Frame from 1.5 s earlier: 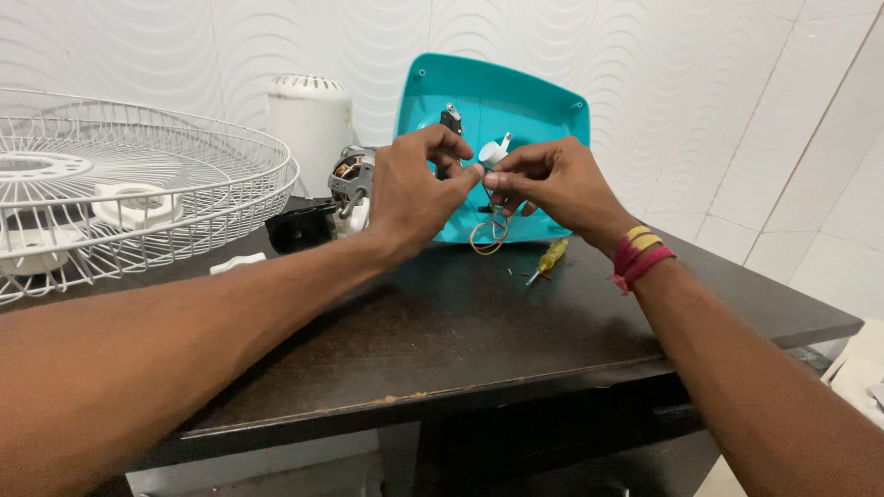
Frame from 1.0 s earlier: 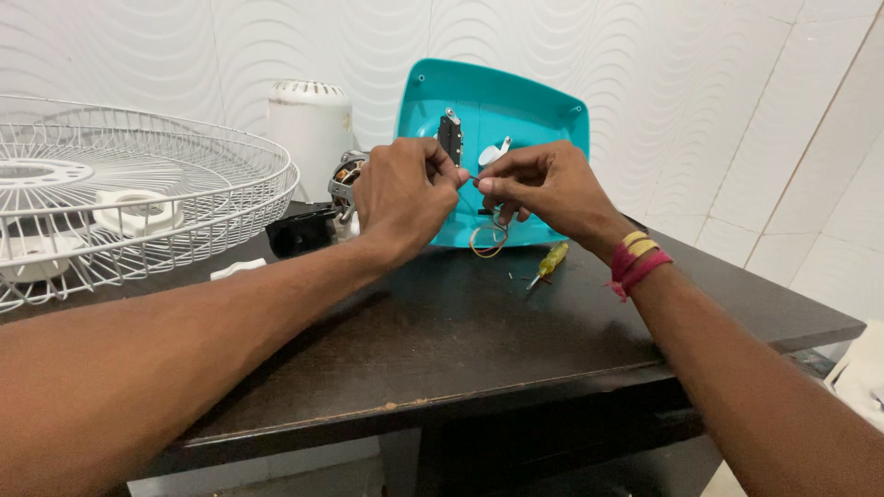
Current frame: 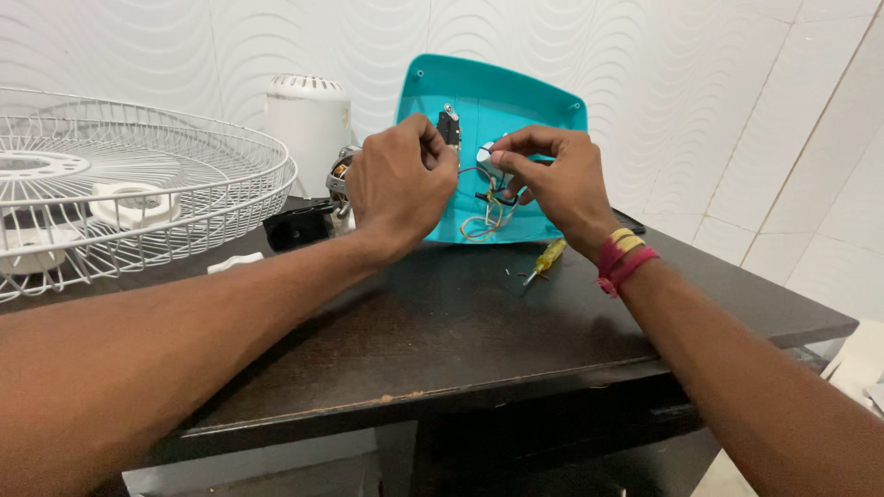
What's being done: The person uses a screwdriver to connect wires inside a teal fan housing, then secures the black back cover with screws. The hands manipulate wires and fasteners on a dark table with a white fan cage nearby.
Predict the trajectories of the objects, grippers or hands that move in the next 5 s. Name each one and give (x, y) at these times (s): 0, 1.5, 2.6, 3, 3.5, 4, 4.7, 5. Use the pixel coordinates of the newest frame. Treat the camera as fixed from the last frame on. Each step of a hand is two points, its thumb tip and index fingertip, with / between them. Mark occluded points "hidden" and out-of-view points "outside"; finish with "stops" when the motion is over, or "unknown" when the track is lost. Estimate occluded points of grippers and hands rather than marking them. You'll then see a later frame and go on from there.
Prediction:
left hand: (445, 156)/(436, 162) (436, 175)/(440, 146) (441, 178)/(447, 151) (443, 185)/(460, 149) (445, 195)/(466, 154) (449, 214)/(462, 136) (441, 206)/(465, 156) (447, 188)/(464, 177)
right hand: (495, 157)/(492, 153) (473, 158)/(468, 148) (472, 157)/(469, 147) (469, 158)/(468, 146) (475, 159)/(468, 150) (476, 156)/(479, 162) (480, 158)/(477, 162) (472, 153)/(473, 157)

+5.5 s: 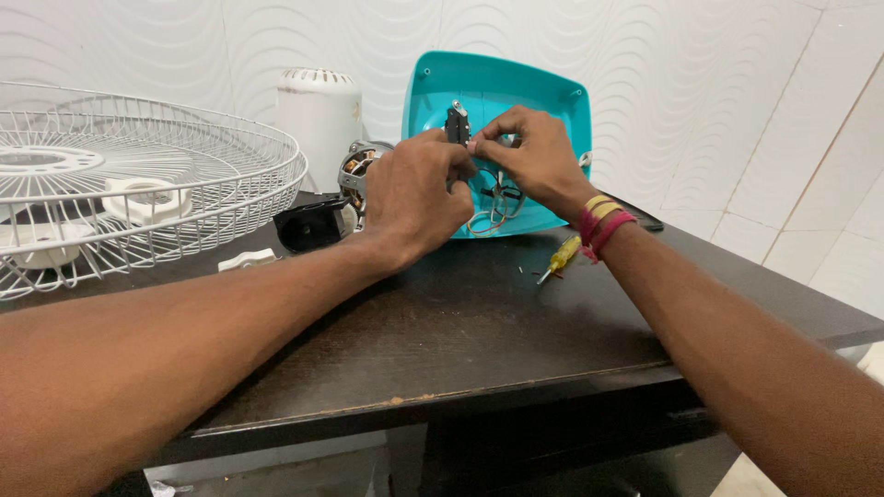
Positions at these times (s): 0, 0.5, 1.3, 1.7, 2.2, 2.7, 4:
left hand: (456, 182)/(469, 175) (455, 177)/(464, 166) (448, 172)/(456, 149) (447, 170)/(454, 152) (444, 173)/(450, 156) (452, 177)/(456, 165) (468, 190)/(479, 168)
right hand: (477, 146)/(478, 145) (479, 142)/(479, 142) (514, 160)/(520, 182) (506, 221)/(490, 210) (489, 233)/(489, 220) (497, 156)/(499, 160) (495, 151)/(501, 156)

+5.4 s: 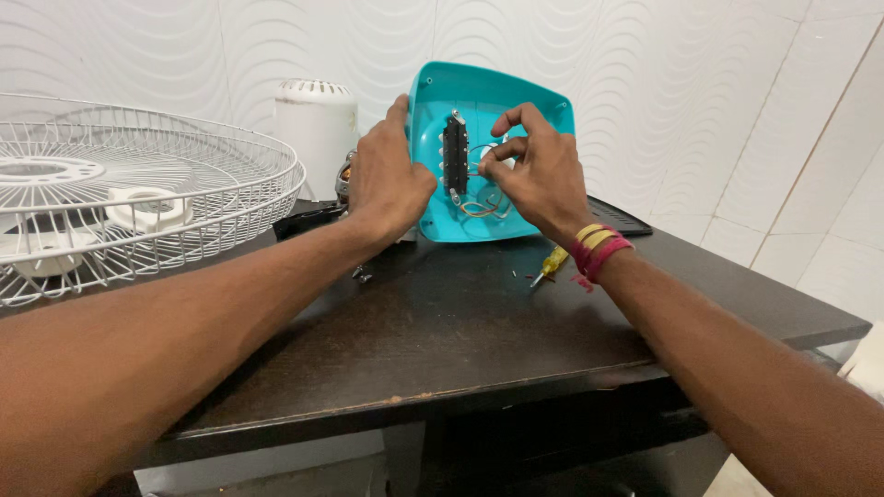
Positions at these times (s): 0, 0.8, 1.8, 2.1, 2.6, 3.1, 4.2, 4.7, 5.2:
black vented back cover: (613, 217) (613, 217) (613, 217) (613, 217) (613, 217) (613, 217) (613, 217) (590, 212) (647, 174)
left hand: (413, 171)/(394, 96) (413, 173)/(396, 93) (418, 175)/(398, 94) (414, 169)/(395, 95) (414, 169)/(394, 107) (417, 173)/(388, 107) (374, 117)/(361, 92) (390, 127)/(378, 95) (385, 113)/(375, 85)
right hand: (485, 161)/(500, 134) (485, 159)/(502, 140) (478, 150)/(510, 124) (550, 111)/(564, 111) (583, 134)/(603, 146) (598, 161)/(598, 164) (588, 131)/(602, 111) (589, 230)/(598, 228) (647, 159)/(673, 153)

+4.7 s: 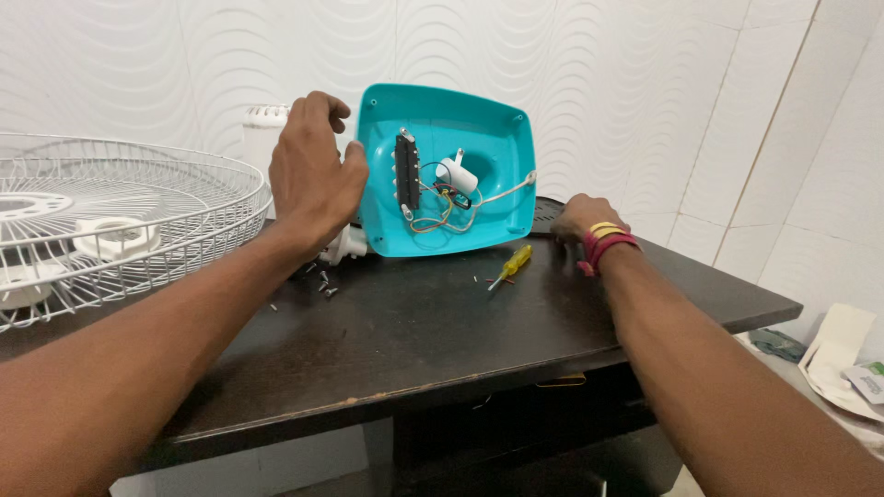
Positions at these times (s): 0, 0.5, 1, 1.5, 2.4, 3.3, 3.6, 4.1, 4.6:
black vented back cover: (555, 217) (600, 179) (611, 137) (621, 106) (461, 177) (537, 190) (479, 172) (453, 177) (452, 177)
left hand: (352, 147)/(339, 117) (346, 135)/(335, 108) (332, 120)/(332, 122) (360, 123)/(348, 113) (368, 133)/(373, 132) (350, 104)/(378, 133) (358, 102)/(397, 141) (398, 140)/(355, 123) (397, 137)/(357, 105)
right hand: (560, 233)/(569, 232) (607, 163)/(631, 156) (698, 185)/(700, 184) (689, 191)/(681, 198) (532, 139)/(543, 125) (602, 137)/(585, 142) (564, 138)/(560, 137) (538, 149)/(549, 129) (530, 161)/(545, 127)

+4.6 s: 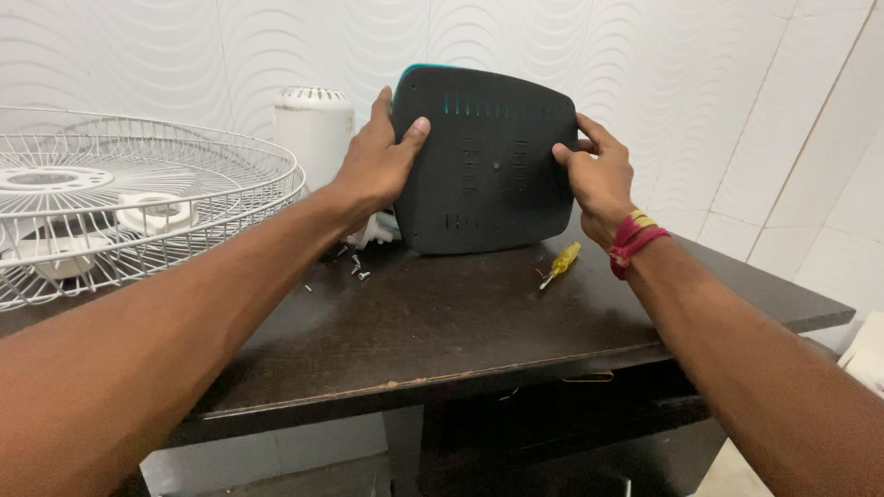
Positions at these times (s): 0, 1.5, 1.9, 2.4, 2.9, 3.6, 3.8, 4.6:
teal fan housing: (479, 159) (477, 158) (479, 159) (486, 156) (499, 162) hidden hidden (491, 154)
black vented back cover: (485, 160) (478, 160) (482, 160) (489, 161) (502, 165) (483, 152) (482, 157) (493, 157)
left hand: (424, 120)/(384, 87) (394, 113)/(393, 105) (397, 113)/(396, 117) (445, 160)/(397, 139) (459, 142)/(407, 140) (441, 122)/(394, 137) (444, 128)/(388, 130) (458, 229)/(408, 70)
right hand: (557, 151)/(575, 116) (585, 126)/(558, 142) (593, 120)/(561, 130) (567, 112)/(562, 165) (584, 107)/(579, 178) (528, 177)/(581, 106) (536, 232)/(574, 113) (541, 233)/(583, 109)

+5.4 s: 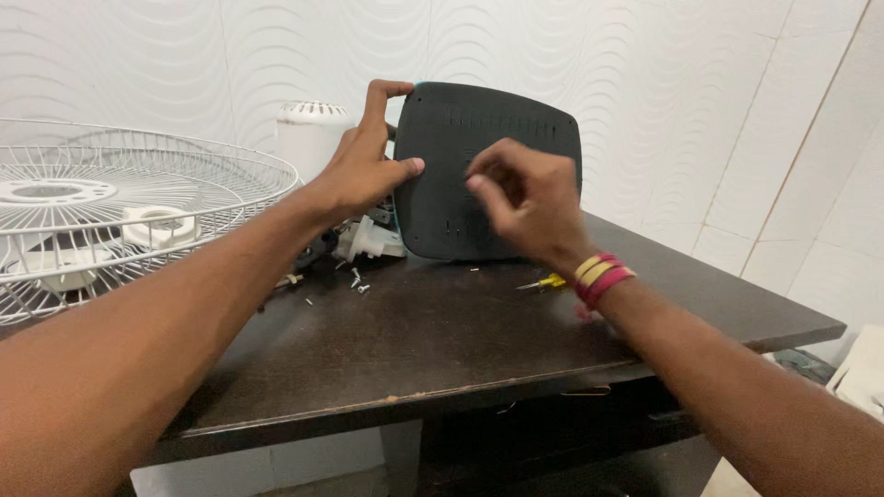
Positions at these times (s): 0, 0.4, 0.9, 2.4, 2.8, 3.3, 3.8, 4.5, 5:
black vented back cover: (486, 173) (492, 171) (494, 170) (496, 173) (502, 181) (504, 181) (505, 181) (496, 182) (492, 182)
small silver screw: (363, 289) (363, 287) (387, 295) (485, 159) (498, 150) (498, 148) (494, 135) (433, 96) (424, 104)
left hand: (415, 164)/(406, 89) (416, 165)/(398, 117) (417, 146)/(411, 134) (414, 137)/(410, 137) (424, 143)/(415, 142) (432, 131)/(421, 177) (430, 134)/(420, 172) (419, 114)/(418, 169) (420, 115)/(412, 179)
right hand: (478, 181)/(480, 176) (390, 292)/(351, 287) (396, 289)/(367, 291) (495, 159)/(487, 149) (502, 150)/(496, 142) (501, 140)/(498, 146) (497, 138)/(493, 128) (433, 91)/(439, 85) (576, 99)/(579, 96)

